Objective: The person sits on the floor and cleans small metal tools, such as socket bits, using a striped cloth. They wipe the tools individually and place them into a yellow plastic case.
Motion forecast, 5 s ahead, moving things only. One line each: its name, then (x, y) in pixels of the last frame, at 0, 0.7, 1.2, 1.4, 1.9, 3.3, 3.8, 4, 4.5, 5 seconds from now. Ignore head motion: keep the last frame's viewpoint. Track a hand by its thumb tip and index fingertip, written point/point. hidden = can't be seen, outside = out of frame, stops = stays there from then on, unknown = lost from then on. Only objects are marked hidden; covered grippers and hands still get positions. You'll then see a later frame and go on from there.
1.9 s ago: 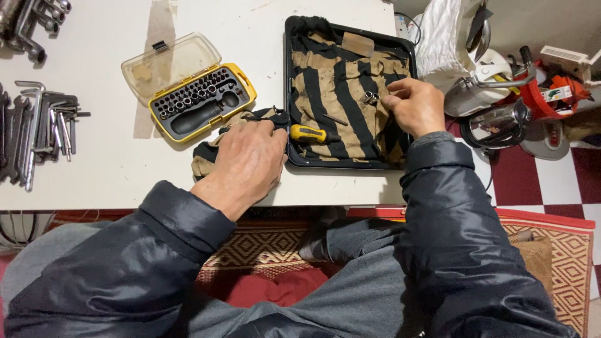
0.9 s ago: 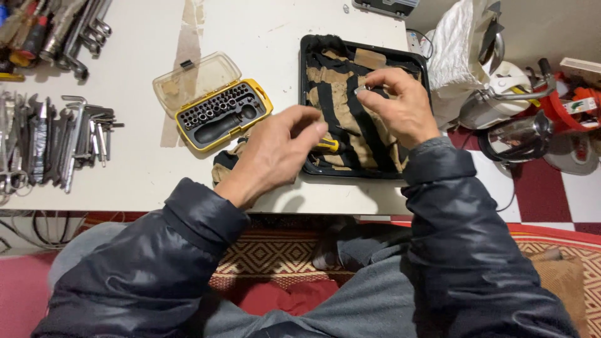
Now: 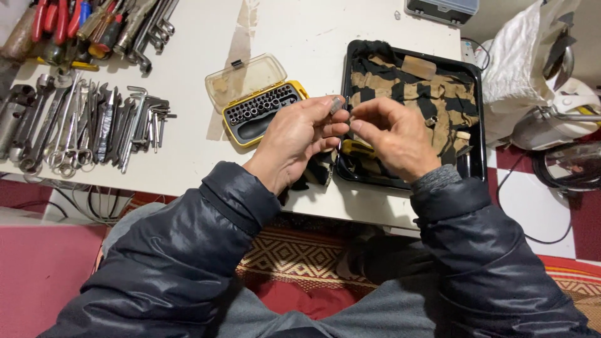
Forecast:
black and tan striped rag: (317, 171) (289, 177) (329, 113) (319, 125) (341, 126) (330, 150) (331, 152) (322, 150) (322, 152) (325, 155)
small silver socket: (336, 105) (302, 88) (307, 96) (309, 99) (313, 107) hidden hidden hidden hidden (319, 117)
left hand: (327, 99)/(337, 100) (297, 82)/(308, 84) (303, 88)/(306, 93) (314, 102)/(314, 106) (316, 103)/(323, 111) (323, 112)/(327, 135) (327, 118)/(332, 144) (319, 116)/(324, 136) (319, 117)/(321, 128) (320, 127)/(327, 124)
right hand: (353, 127)/(354, 110) (297, 158)/(300, 156) (348, 97)/(350, 93) (321, 121)/(324, 108) (347, 100)/(360, 92) (335, 125)/(350, 117) (342, 117)/(354, 109) (332, 134)/(340, 123) (332, 129)/(337, 122) (336, 130)/(340, 98)

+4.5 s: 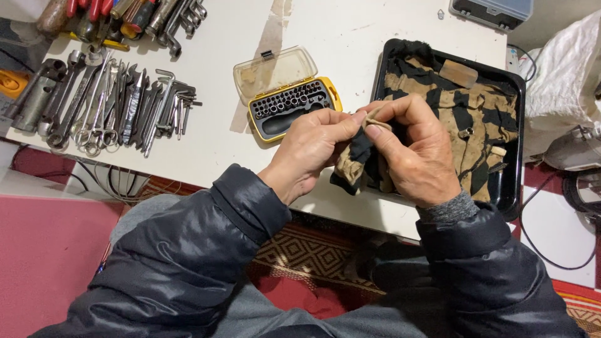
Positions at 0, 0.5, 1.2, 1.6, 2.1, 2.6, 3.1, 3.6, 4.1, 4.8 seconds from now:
black and tan striped rag: (358, 155) (361, 158) (357, 160) (357, 163) (359, 155) (374, 159) (357, 163) (356, 156) (356, 163) (356, 168)
small silver socket: hidden (367, 120) hidden hidden (361, 125) (355, 115) (345, 110) hidden hidden hidden
left hand: (358, 117)/(358, 129) (358, 128)/(365, 125) (354, 126)/(361, 144) (357, 129)/(360, 131) (349, 119)/(350, 137) (349, 111)/(350, 124) (341, 109)/(343, 119) (345, 118)/(348, 141) (358, 123)/(355, 137) (361, 129)/(353, 147)
right hand: (371, 132)/(379, 125) (376, 133)/(384, 99) (368, 132)/(374, 109) (364, 131)/(366, 116) (377, 124)/(377, 123) (417, 100)/(413, 104) (377, 116)/(379, 120) (374, 128)/(369, 116) (370, 138)/(374, 124) (370, 145)/(376, 137)

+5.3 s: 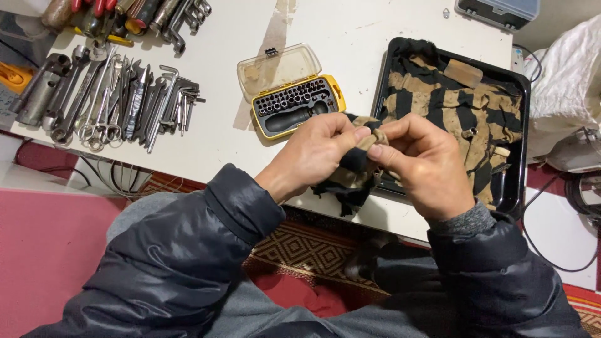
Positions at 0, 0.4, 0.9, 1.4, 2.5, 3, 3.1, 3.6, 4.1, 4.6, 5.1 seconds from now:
left hand: (363, 130)/(354, 151) (360, 127)/(353, 156) (364, 129)/(352, 150) (361, 129)/(352, 149) (361, 115)/(361, 129) (371, 115)/(365, 130) (370, 112)/(363, 135) (369, 115)/(360, 142) (365, 120)/(364, 141) (364, 127)/(361, 135) (354, 116)/(359, 123)
right hand: (368, 150)/(374, 137) (365, 154)/(372, 142) (369, 146)/(377, 138) (366, 153)/(372, 139) (371, 136)/(379, 122) (381, 132)/(388, 119) (376, 137)/(382, 122) (378, 130)/(385, 117) (378, 142)/(382, 124) (377, 144)/(380, 122) (387, 140)/(390, 117)

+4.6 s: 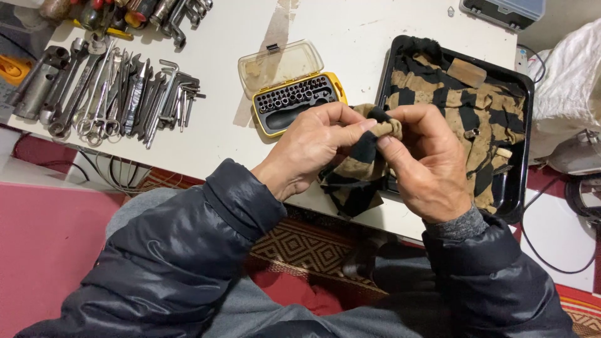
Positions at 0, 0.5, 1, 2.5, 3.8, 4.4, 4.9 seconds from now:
black and tan striped rag: (361, 163) (365, 162) (366, 174) (360, 181) (362, 172) (360, 181) (361, 184)
small silver socket: hidden (369, 123) hidden hidden (370, 123) (370, 131) (370, 138)
left hand: (368, 126)/(365, 134) (358, 115)/(363, 122) (369, 128)/(365, 134) (367, 139)/(362, 139) (363, 117)/(367, 128) (368, 137)/(364, 139) (367, 125)/(365, 140)
right hand: (381, 144)/(385, 121) (392, 140)/(394, 116) (393, 137)/(389, 123) (390, 150)/(392, 138) (391, 139)/(385, 120) (389, 149)/(388, 136) (392, 145)/(384, 132)

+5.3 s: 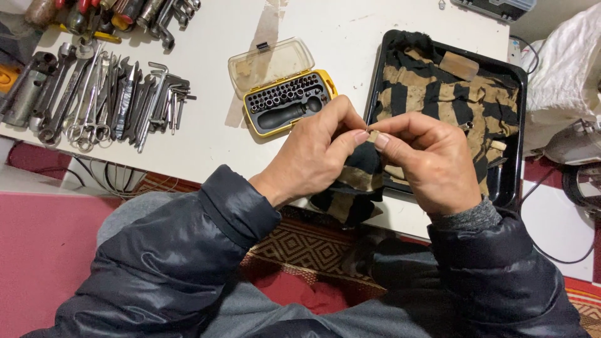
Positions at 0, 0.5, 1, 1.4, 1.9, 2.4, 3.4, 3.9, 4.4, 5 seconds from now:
small silver socket: (360, 138) (357, 141) (353, 126) (350, 115) (359, 121) (357, 122) (357, 120) (358, 130) (359, 141) (356, 143)
left hand: (358, 135)/(355, 135) (356, 125)/(353, 142) (354, 128)/(367, 115) (342, 106)/(355, 106) (349, 116)/(363, 116) (349, 115)/(361, 115) (347, 121)/(358, 115) (346, 132)/(357, 128) (351, 131)/(354, 139) (352, 126)/(345, 151)
right hand: (379, 143)/(373, 133) (378, 143)/(368, 133) (388, 131)/(390, 118) (399, 125)/(404, 115) (370, 133)/(371, 128) (372, 136)/(372, 119) (374, 146)/(371, 121) (371, 149)/(369, 137) (375, 150)/(368, 142) (360, 157)/(357, 149)

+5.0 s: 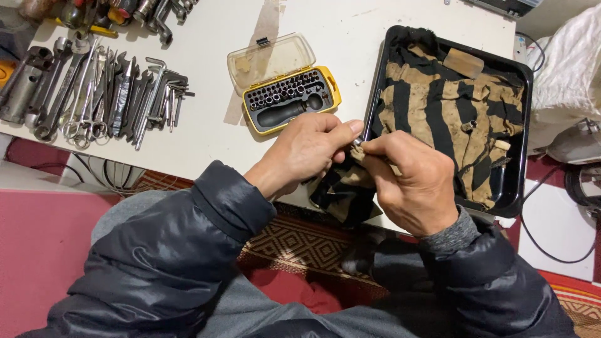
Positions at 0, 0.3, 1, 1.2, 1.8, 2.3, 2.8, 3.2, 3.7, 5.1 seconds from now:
black and tan striped rag: (347, 183) (352, 184) (352, 184) (353, 185) (352, 185) (360, 176) (355, 182) (354, 181) (354, 186) (356, 181)
small silver socket: (358, 142) (363, 142) (364, 142) (367, 139) (362, 143) (359, 128) (361, 127) stops
left hand: (355, 125)/(347, 150) (359, 127)/(357, 148) (358, 128)/(356, 144) (359, 126)/(359, 138) (359, 129)/(356, 140) (354, 111)/(358, 131) (366, 131)/(361, 136) (367, 133)/(364, 119) (380, 141)/(376, 121) (366, 130)/(371, 119)
right hand: (362, 156)/(360, 148) (372, 153)/(374, 135) (370, 154)/(371, 140) (369, 150)/(373, 139) (368, 154)/(368, 139) (386, 136)/(392, 119) (378, 148)/(381, 130) (377, 141)/(378, 124) (368, 143)/(370, 130) (371, 145)/(380, 122)

